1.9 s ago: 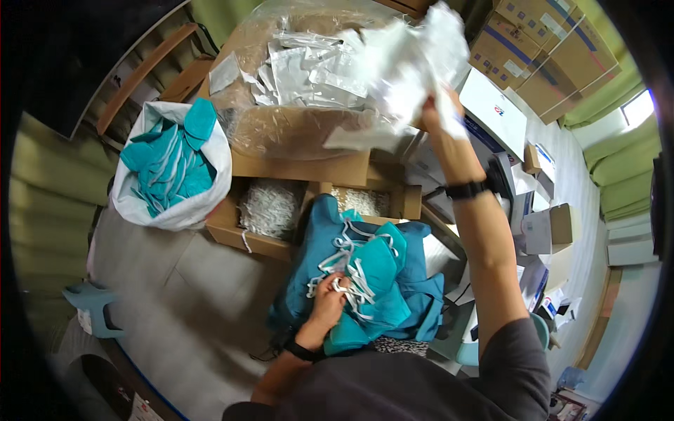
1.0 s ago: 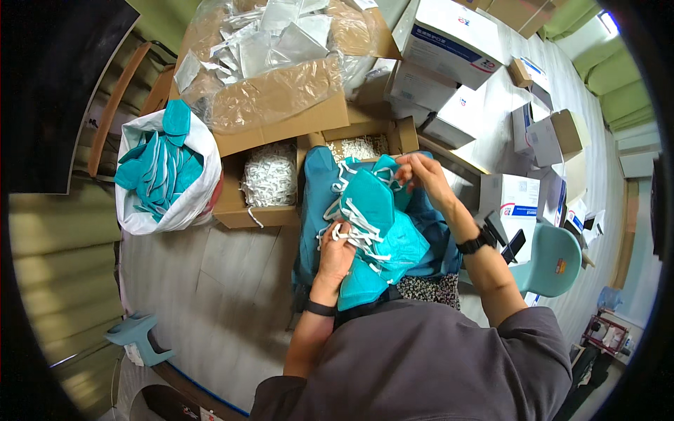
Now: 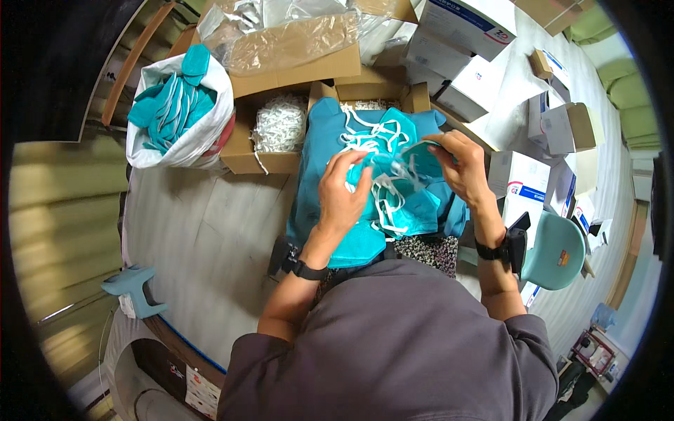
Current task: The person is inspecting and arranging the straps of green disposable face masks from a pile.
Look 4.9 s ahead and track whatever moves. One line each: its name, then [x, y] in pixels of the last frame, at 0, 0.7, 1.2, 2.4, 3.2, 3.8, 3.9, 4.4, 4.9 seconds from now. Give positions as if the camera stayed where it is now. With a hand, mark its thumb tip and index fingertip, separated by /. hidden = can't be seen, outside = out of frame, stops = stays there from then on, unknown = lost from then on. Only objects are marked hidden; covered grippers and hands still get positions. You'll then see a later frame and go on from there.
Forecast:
green face mask with white straps: [421, 161] [437, 113] [441, 95] [447, 117] [421, 159] [451, 207] [446, 211] [467, 194] [451, 176]
left hand: [366, 170]/[363, 154] [384, 119]/[381, 116] [407, 126]/[394, 123] [342, 127]/[363, 154] [414, 180]/[413, 204] [405, 203]/[405, 221] [404, 205]/[422, 212] [387, 186]/[394, 198] [402, 232]/[385, 212]
right hand: [434, 149]/[430, 138] [459, 125]/[463, 113] [466, 106]/[466, 97] [466, 119]/[469, 130] [446, 145]/[459, 153] [469, 164]/[478, 170] [474, 173]/[480, 183] [505, 166]/[470, 150] [431, 190]/[421, 197]

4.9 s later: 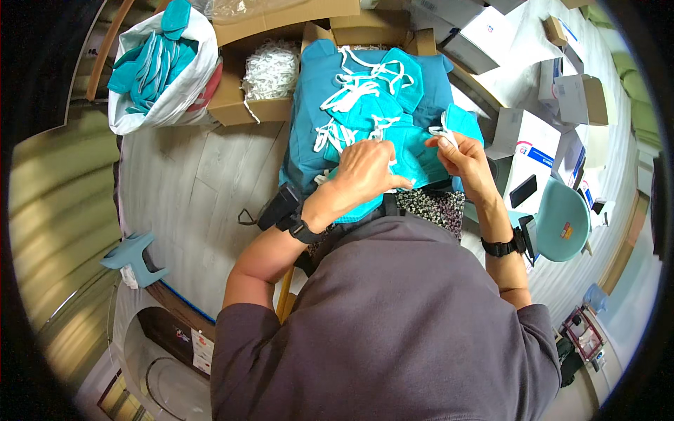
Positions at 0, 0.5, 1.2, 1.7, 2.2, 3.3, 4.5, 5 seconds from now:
green face mask with white straps: [463, 126] [469, 128] hidden hidden [483, 117] [465, 178] hidden [470, 151]
green face mask with white straps: [417, 156] [414, 160] [456, 118] [467, 126] [445, 117] [426, 155] [491, 115] [430, 65]
left hand: [406, 185]/[387, 162] [398, 168]/[384, 164] [409, 172]/[398, 168] [304, 126]/[336, 150] [399, 100]/[405, 126] [444, 106]/[437, 145] [433, 177]/[418, 193] [424, 118]/[427, 131]
right hand: [440, 140]/[429, 147] [420, 142]/[433, 132] [474, 90]/[478, 92] [471, 102]/[475, 103] [499, 79]/[481, 75] [441, 138]/[446, 123] [557, 104]/[555, 106] [501, 92]/[489, 97]

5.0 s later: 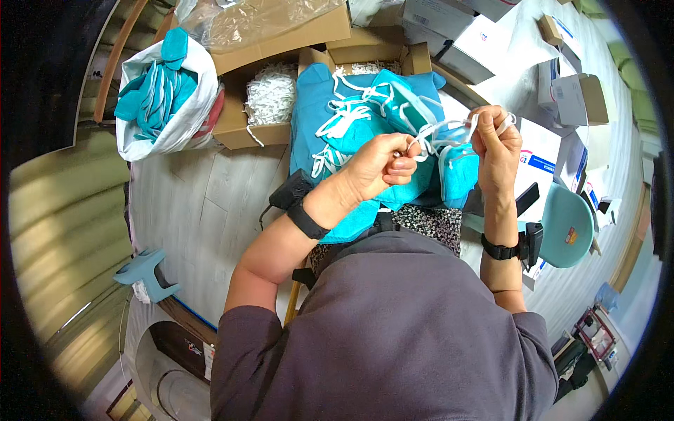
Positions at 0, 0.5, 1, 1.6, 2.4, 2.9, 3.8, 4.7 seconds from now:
green face mask with white straps: [458, 174] [474, 162] [491, 126] [484, 120] [472, 173] [459, 184] [461, 188] [478, 171]
green face mask with white straps: [403, 103] [460, 106] [475, 131] [472, 129] hidden hidden hidden hidden
green face mask with white straps: [409, 185] [409, 185] [409, 185] [409, 185] [459, 103] [476, 93] [483, 98] [493, 112]
left hand: [411, 144]/[414, 157] [384, 75]/[404, 82] [366, 30]/[361, 32] [388, 163]/[387, 154] [421, 114]/[412, 101] [448, 145]/[436, 132] [450, 149]/[447, 136] [392, 110]/[398, 132]
right hand: [486, 112]/[476, 117] [491, 135]/[509, 145] [514, 126]/[510, 137] [507, 139]/[511, 138] [477, 132]/[480, 139] [498, 119]/[493, 120] [508, 119]/[504, 139] [505, 127]/[502, 144]

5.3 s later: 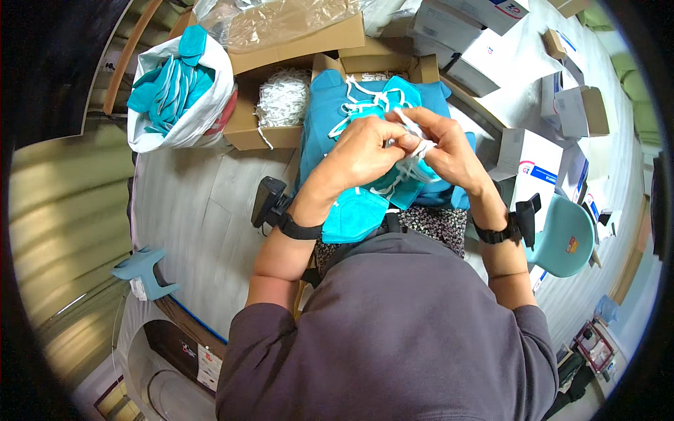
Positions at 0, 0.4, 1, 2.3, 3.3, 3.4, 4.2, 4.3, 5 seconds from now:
green face mask with white straps: [423, 168] [435, 189] [474, 184] [442, 182] hidden hidden hidden hidden hidden
green face mask with white straps: hidden hidden hidden [379, 167] [385, 183] [392, 178] [453, 151] [456, 149] [488, 148]
left hand: [406, 145]/[410, 147] [439, 154]/[432, 173] [446, 199]/[427, 222] [396, 117]/[390, 96] [360, 161]/[359, 160] [366, 159]/[365, 158] [427, 185]/[420, 171] [432, 185]/[423, 167] [383, 195]/[374, 194]
right hand: [406, 138]/[398, 118] [439, 159]/[432, 159] [518, 181]/[546, 204] [506, 155]/[496, 160] [455, 184]/[436, 193] [449, 184]/[435, 191] [481, 137]/[473, 148] [485, 134]/[476, 143] [516, 138]/[506, 141]

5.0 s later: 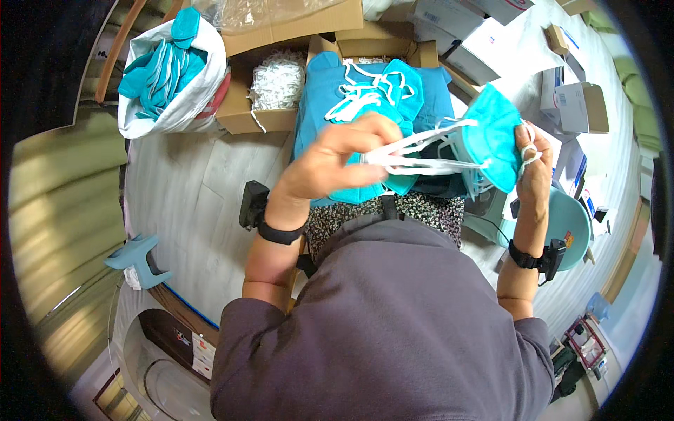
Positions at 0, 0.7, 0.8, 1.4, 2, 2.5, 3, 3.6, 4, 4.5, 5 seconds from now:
green face mask with white straps: [492, 135] [458, 109] [476, 113] [450, 184] [447, 176] [428, 175] [492, 167] hidden hidden hidden hidden
green face mask with white straps: hidden hidden hidden [373, 110] [373, 110] [373, 110] [381, 128] [411, 112] [449, 111] [460, 111] [478, 115]
left hand: [382, 177]/[372, 177] [435, 145]/[432, 166] [438, 151]/[434, 170] [413, 211]/[391, 231] [433, 122]/[436, 148] [405, 56]/[411, 56] [377, 137]/[380, 116] [398, 97]/[392, 97] [417, 112]/[412, 99] [436, 156]/[429, 145] [392, 153]/[384, 164]
right hand: [519, 127]/[508, 130] [495, 120]/[485, 114] [453, 129]/[443, 124] [475, 220]/[501, 224] [492, 138]/[486, 173] [506, 153]/[494, 162] [571, 180]/[552, 150] [404, 141]/[425, 115] [471, 123]/[463, 118] [489, 117]/[475, 116] [508, 123]/[498, 122]

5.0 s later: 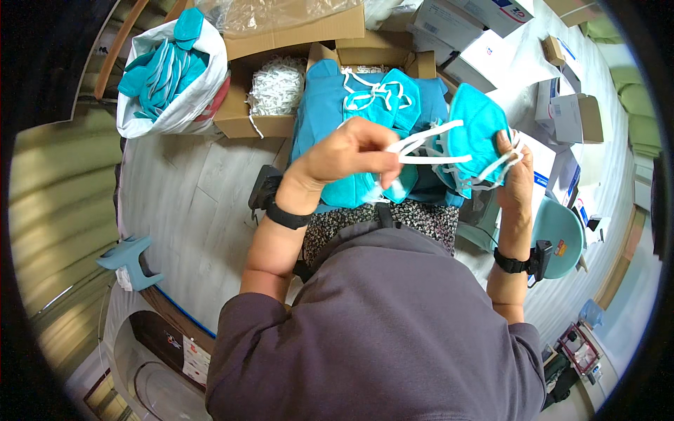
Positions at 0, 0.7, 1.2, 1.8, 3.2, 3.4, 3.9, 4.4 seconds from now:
green face mask with white straps: [477, 128] [455, 131] [444, 122] [459, 136] [450, 142] [455, 160] [472, 157] [457, 145]
left hand: [392, 164]/[384, 174] [437, 141]/[431, 160] [424, 144]/[417, 162] [441, 141]/[435, 161] [442, 187]/[437, 196] [458, 203]/[438, 216] [431, 170]/[414, 194] [411, 73]/[419, 80]
right hand: [504, 134]/[494, 134] [513, 146]/[500, 136] [486, 163]/[468, 144] [526, 175]/[518, 173] [447, 181]/[460, 201] [480, 198]/[507, 219] [527, 178]/[528, 195] [508, 161]/[492, 172]

